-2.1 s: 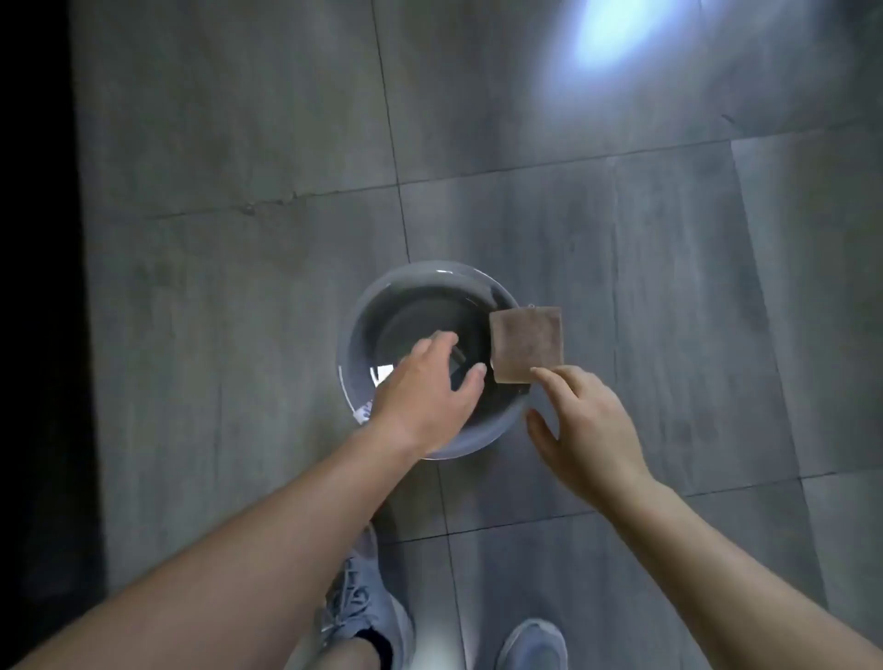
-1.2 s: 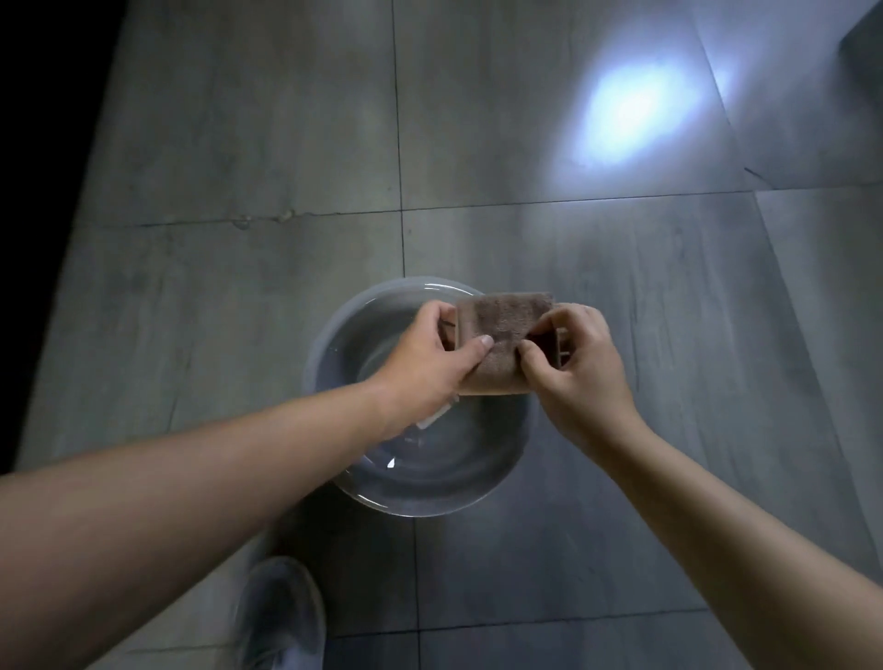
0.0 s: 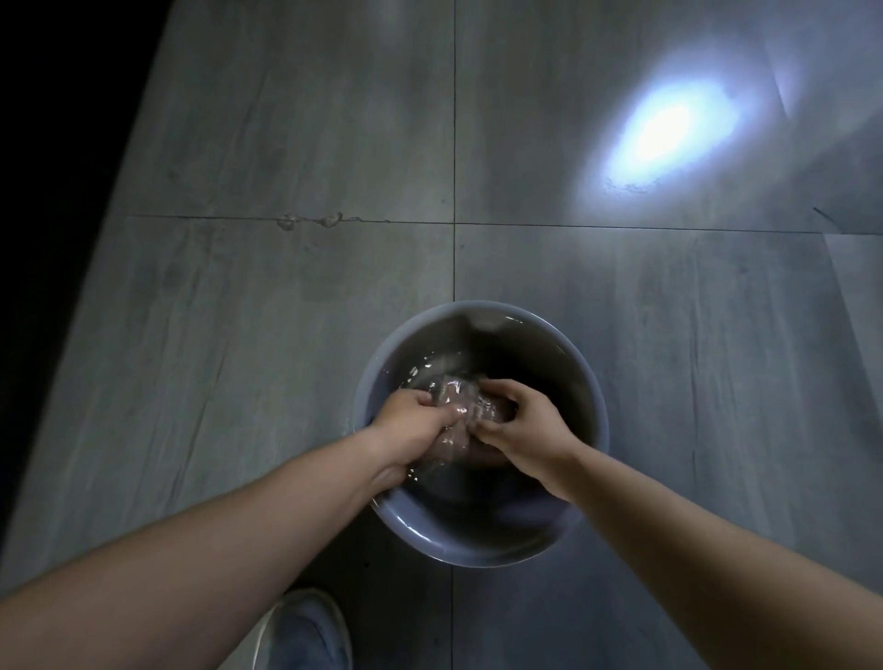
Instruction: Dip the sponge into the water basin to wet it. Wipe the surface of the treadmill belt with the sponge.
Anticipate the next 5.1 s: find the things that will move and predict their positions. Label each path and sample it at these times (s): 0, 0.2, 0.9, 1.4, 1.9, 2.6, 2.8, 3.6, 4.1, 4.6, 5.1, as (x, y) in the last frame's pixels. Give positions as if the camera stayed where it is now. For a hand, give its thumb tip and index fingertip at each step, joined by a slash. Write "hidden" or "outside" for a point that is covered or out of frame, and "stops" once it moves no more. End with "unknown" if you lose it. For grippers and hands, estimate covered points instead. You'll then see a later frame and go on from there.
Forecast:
brown sponge: (465, 414) (464, 419) (460, 396) (461, 426) (469, 412) (470, 411) (469, 413) (465, 420) (455, 435) (190, 660) hidden
left hand: (460, 410)/(457, 413) (454, 406)/(461, 387) (448, 379)/(444, 382) (453, 404)/(429, 392) (457, 444)/(465, 394) (458, 346)/(461, 390) (446, 372)/(459, 413) (438, 366)/(455, 402) (448, 348)/(441, 382) outside unknown
right hand: (470, 427)/(472, 383) (478, 393)/(472, 370) (465, 388)/(468, 378) (468, 412)/(476, 382) (468, 448)/(465, 388) (471, 351)/(455, 386) (464, 382)/(444, 407) (476, 386)/(465, 419) (440, 377)/(404, 412) (172, 554)/(130, 600) unknown

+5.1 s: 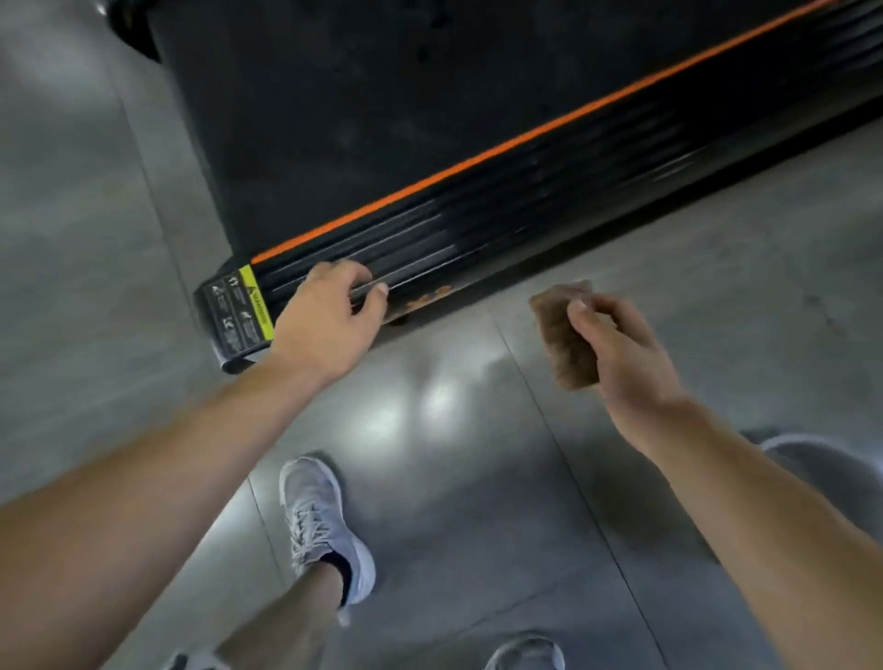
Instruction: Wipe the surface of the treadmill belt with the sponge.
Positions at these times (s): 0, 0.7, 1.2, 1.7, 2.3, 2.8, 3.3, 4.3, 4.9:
brown sponge: (567, 336) (275, 105) (182, 9) outside (174, 38) (182, 12) (182, 7) (168, 41) (199, 89)
left hand: (383, 285)/(374, 283) (212, 132)/(204, 134) (184, 71)/(166, 55) (189, 70)/(159, 46) (182, 88)/(162, 67) (191, 91)/(162, 69) (192, 108)/(169, 84) (204, 123)/(170, 98) (211, 158)/(187, 136)
right hand: (575, 304)/(565, 304) (268, 109)/(268, 85) (180, 20)/outside outside (163, 44)/(171, 41) (172, 10)/outside (172, 8)/outside (162, 47)/(161, 36) (190, 92)/(194, 86)

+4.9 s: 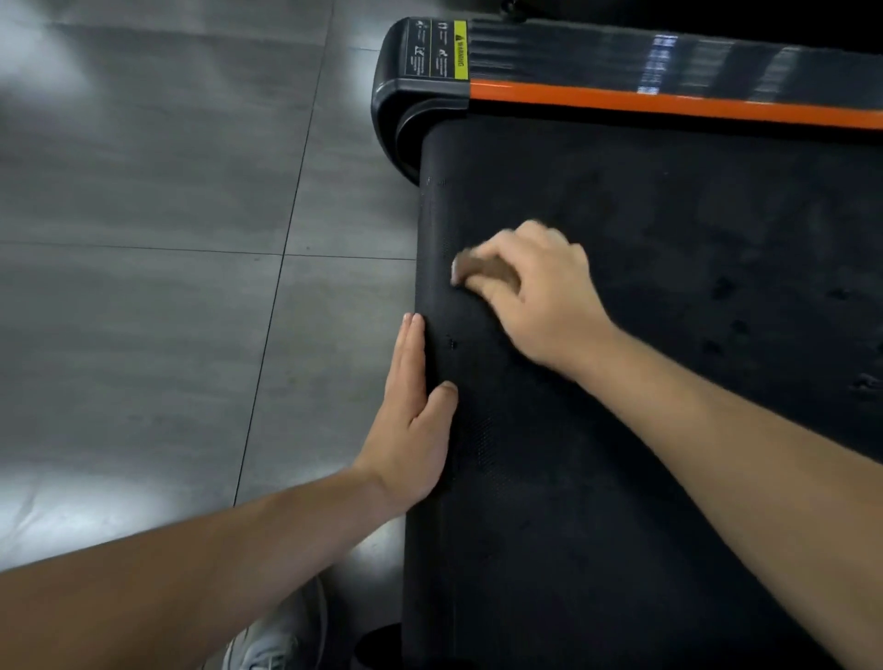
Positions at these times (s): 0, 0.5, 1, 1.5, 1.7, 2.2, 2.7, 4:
brown sponge: (483, 269) (493, 388) (487, 415) (455, 315) (501, 557) (553, 545) (569, 538) (602, 480)
left hand: (446, 381)/(417, 315) (435, 426)/(415, 355) (423, 412)/(421, 361) (417, 422)/(438, 387) (424, 412)/(476, 415) (456, 425)/(429, 376) (476, 434)/(436, 375) (490, 391)/(476, 338)
right hand: (471, 271)/(475, 259) (484, 402)/(470, 380) (480, 411)/(465, 392) (437, 323)/(437, 303) (486, 589)/(472, 553) (532, 540)/(542, 533) (583, 531)/(570, 521) (601, 495)/(584, 453)

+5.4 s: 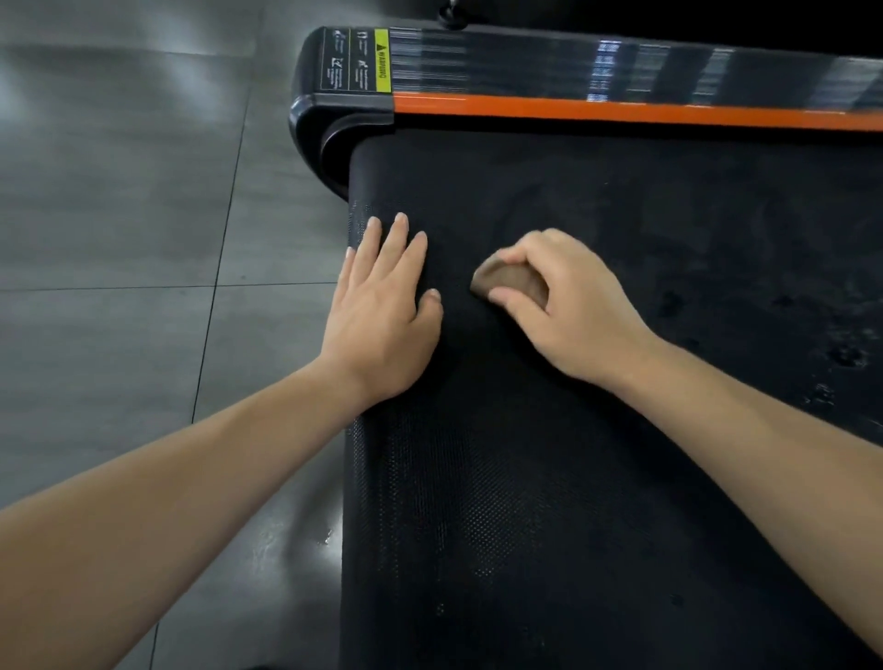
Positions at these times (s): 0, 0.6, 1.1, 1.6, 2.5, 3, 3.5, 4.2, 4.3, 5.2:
brown sponge: (508, 279) (512, 127) (488, 148) (545, 147) (592, 246) (604, 422) (653, 518) outside outside (701, 339)
left hand: (427, 287)/(414, 228) (450, 262)/(427, 203) (451, 264)/(429, 205) (479, 289)/(465, 229) (524, 382)/(495, 307) (529, 436)/(500, 352) (529, 436)/(496, 348) (534, 446)/(501, 366) (536, 448)/(516, 370) (574, 408)/(557, 338)
right hand: (493, 290)/(496, 269) (497, 127)/(514, 113) (476, 155)/(489, 141) (535, 152)/(549, 137) (584, 254)/(596, 241) (593, 433)/(588, 408) (642, 532)/(635, 508) outside outside/(705, 639) (688, 337)/(706, 332)

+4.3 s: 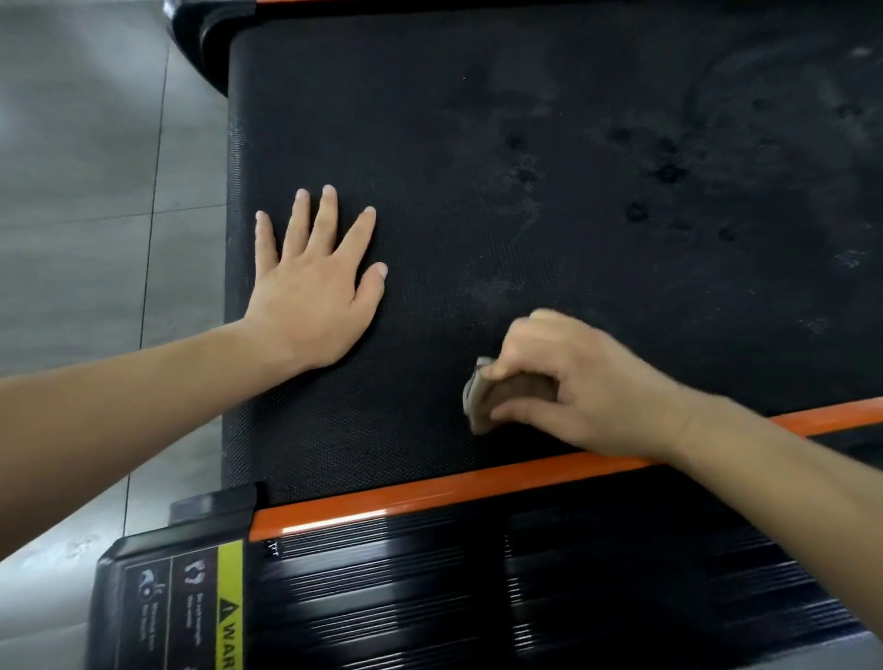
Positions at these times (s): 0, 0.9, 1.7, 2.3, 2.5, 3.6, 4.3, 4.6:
brown sponge: (505, 395) (520, 164) (504, 92) (466, 77) (478, 27) (516, 3) (518, 104) (527, 119)
left hand: (376, 263)/(362, 207) (410, 232)/(401, 181) (409, 151)/(385, 104) (419, 135)/(396, 83) (418, 132)/(395, 81) (420, 133)/(397, 84) (446, 181)/(425, 125) (459, 202)/(432, 146)
right hand: (494, 401)/(496, 377) (506, 162)/(525, 158) (489, 98)/(507, 85) (448, 89)/(466, 69) (456, 39)/(479, 20) (497, 14)/(520, 0) (502, 115)/(520, 101) (510, 135)/(530, 121)

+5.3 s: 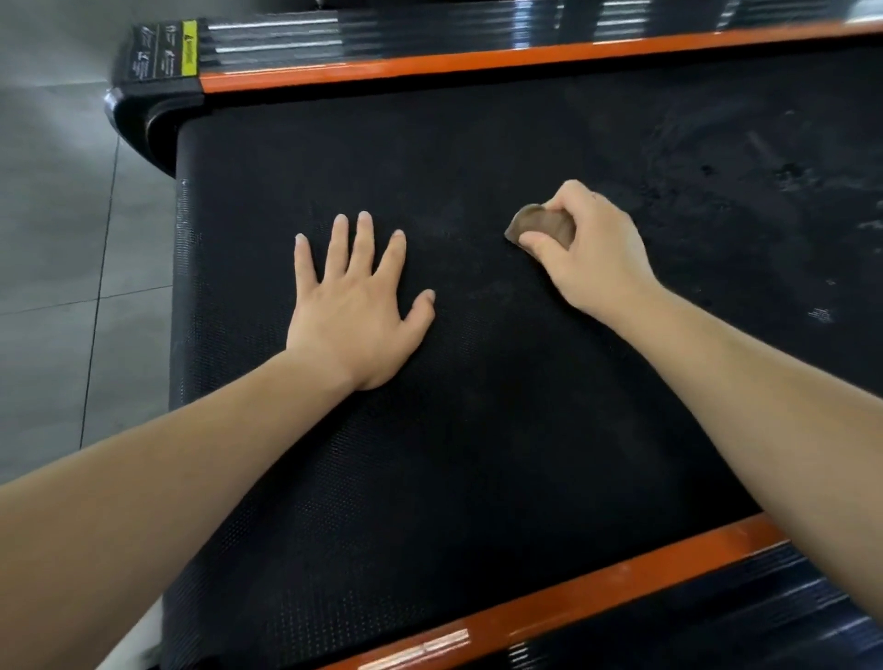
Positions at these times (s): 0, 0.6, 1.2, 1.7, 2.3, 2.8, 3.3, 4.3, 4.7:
brown sponge: (539, 228) (579, 402) (641, 437) (674, 413) (646, 295) (620, 215) (601, 225) (578, 110) (561, 78)
left hand: (427, 289)/(394, 229) (464, 347)/(435, 282) (494, 388)/(463, 320) (530, 316)/(505, 260) (541, 302)/(513, 252) (534, 297)/(508, 250) (521, 235)/(496, 193) (528, 209)/(503, 168) (542, 199)/(514, 157)
right hand: (525, 233)/(548, 222) (559, 426)/(577, 403) (615, 457)/(646, 429) (651, 426)/(687, 404) (633, 303)/(655, 286) (608, 220)/(626, 212) (589, 234)/(601, 220) (561, 114)/(579, 105) (546, 79)/(566, 70)

